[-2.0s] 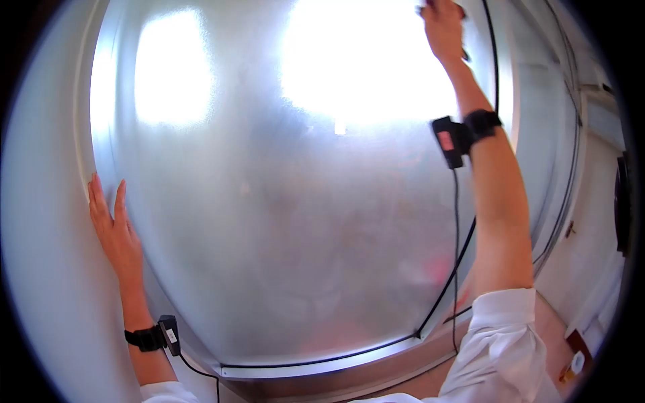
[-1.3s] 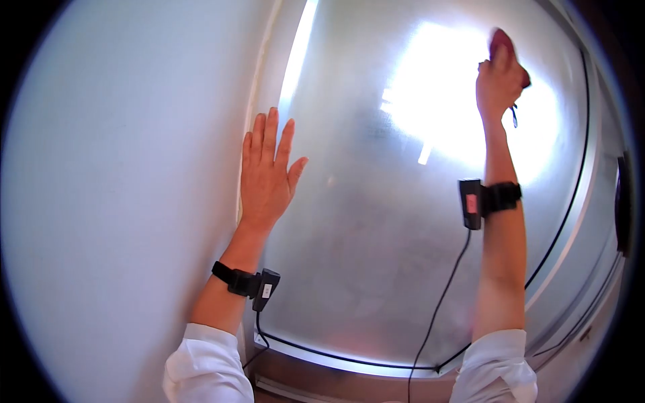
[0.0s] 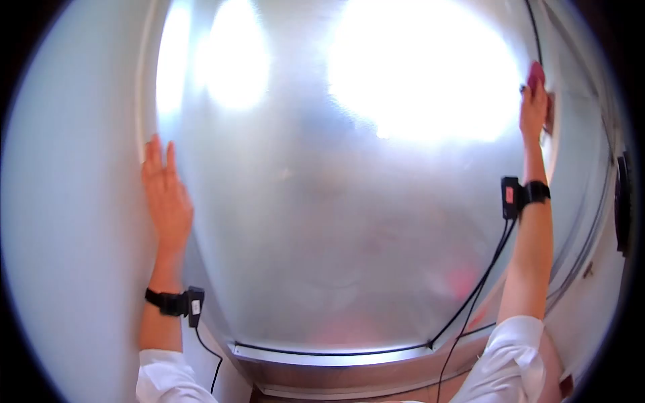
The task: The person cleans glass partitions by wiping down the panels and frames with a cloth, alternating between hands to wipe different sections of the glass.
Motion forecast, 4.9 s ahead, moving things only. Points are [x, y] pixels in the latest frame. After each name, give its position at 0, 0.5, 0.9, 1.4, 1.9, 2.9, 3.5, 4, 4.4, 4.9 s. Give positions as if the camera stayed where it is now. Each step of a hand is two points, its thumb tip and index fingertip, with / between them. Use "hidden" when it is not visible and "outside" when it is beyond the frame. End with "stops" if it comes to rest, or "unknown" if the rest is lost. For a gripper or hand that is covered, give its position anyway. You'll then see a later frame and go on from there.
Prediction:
maroon cleaning cloth with black trim: [536, 81] [403, 18] [197, 81] [383, 74] [549, 169] [218, 196] [525, 194] [375, 247] [207, 218] [469, 214]
left hand: [171, 176]/[169, 142] [184, 173]/[159, 143] [191, 180]/[158, 145] [195, 176]/[167, 141] [194, 172]/[166, 138] [189, 177]/[166, 146] [189, 170]/[172, 143] [190, 167]/[164, 131] [193, 169]/[168, 136] [199, 165]/[179, 128]
right hand: [526, 86]/[539, 78] [386, 40]/[399, 12] [193, 125]/[186, 91] [371, 120]/[377, 75] [537, 183]/[551, 170] [230, 228]/[215, 202] [509, 207]/[527, 193] [351, 262]/[376, 242] [209, 253]/[195, 225] [442, 234]/[468, 212]

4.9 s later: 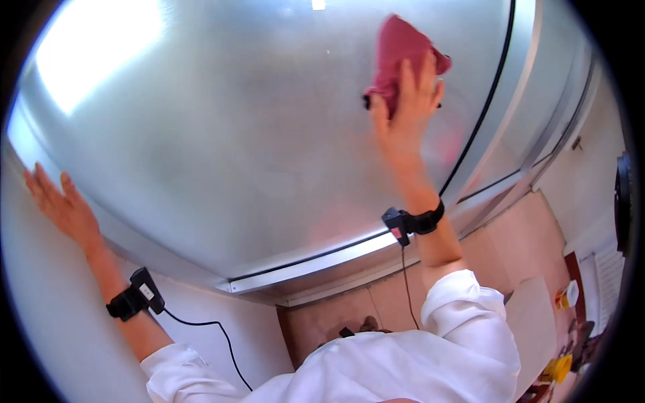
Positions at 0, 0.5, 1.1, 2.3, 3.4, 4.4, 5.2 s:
maroon cleaning cloth with black trim: [402, 60] [464, 126] [175, 212] [445, 173] [441, 161] [434, 146] [473, 106]
left hand: [65, 173]/[38, 159] [68, 165]/[40, 154] [72, 166]/[46, 158] [62, 191]/[46, 183] [70, 158]/[44, 148] [72, 159]/[46, 150] [65, 177]/[42, 172]
right hand: [370, 94]/[400, 58] [443, 134]/[466, 124] [189, 232]/[168, 225] [431, 187]/[443, 173] [429, 168]/[448, 155] [416, 157]/[435, 140] [448, 121]/[466, 105]

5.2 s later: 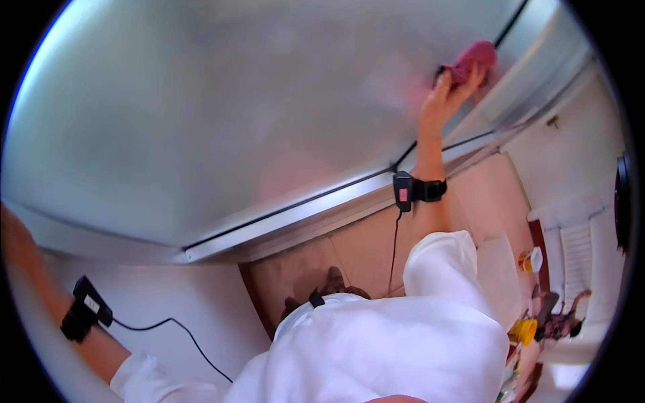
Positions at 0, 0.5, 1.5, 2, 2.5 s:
maroon cleaning cloth with black trim: [470, 62] [122, 158] [458, 91] [274, 167] [158, 236]
right hand: [435, 74]/[461, 60] [129, 190]/[104, 184] [429, 96]/[456, 82] unknown

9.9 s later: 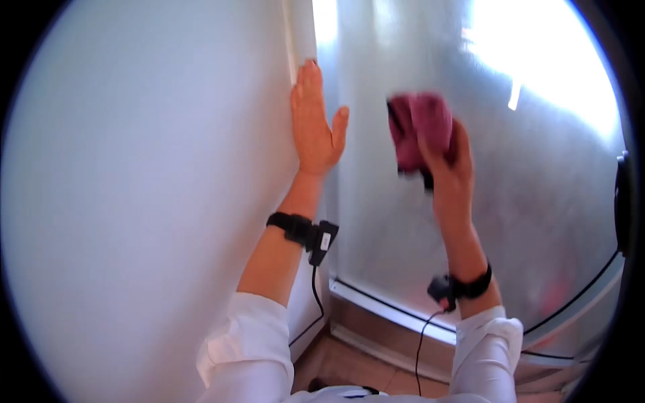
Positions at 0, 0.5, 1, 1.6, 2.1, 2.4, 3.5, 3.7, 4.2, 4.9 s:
maroon cleaning cloth with black trim: [418, 131] [316, 25] [339, 177] [358, 214] [452, 243] [482, 247] [592, 169] [603, 127] [599, 157] [602, 137]
left hand: [348, 107]/[317, 67] [350, 102]/[301, 59] [386, 243]/[384, 205] [414, 212]/[419, 195] [467, 229]/[450, 202] [483, 242]/[472, 227] [591, 182]/[593, 149] [604, 140]/[601, 110] [601, 173]/[597, 148] [599, 151]/[603, 117]
right hand: [421, 139]/[432, 110] [340, 36]/[325, 2] [349, 187]/[341, 165] [366, 221]/[358, 205] [489, 239]/[473, 233] [509, 244]/[493, 232] [540, 310]/[536, 305] [547, 291]/[542, 287] [558, 291]/[553, 288] [555, 314]/[551, 312]

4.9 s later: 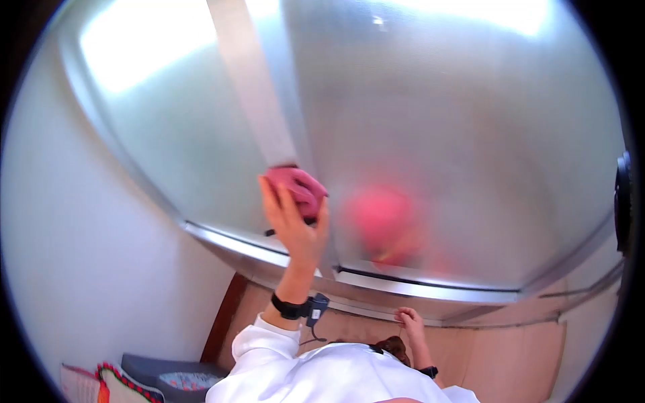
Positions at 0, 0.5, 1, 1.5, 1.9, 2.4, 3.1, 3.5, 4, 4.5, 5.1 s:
maroon cleaning cloth with black trim: [297, 191] outside hidden [266, 98] [309, 218] [324, 268] [448, 292] [463, 306] [480, 312] hidden outside
left hand: [322, 196]/[276, 175] outside unknown
right hand: [403, 312]/[400, 308] [427, 305]/[426, 302] [428, 309]/[428, 303] [430, 308]/[430, 304] [434, 316]/[431, 312] [445, 323]/[443, 318] [447, 314]/[453, 290] [468, 313]/[471, 306] [482, 316]/[491, 302] unknown

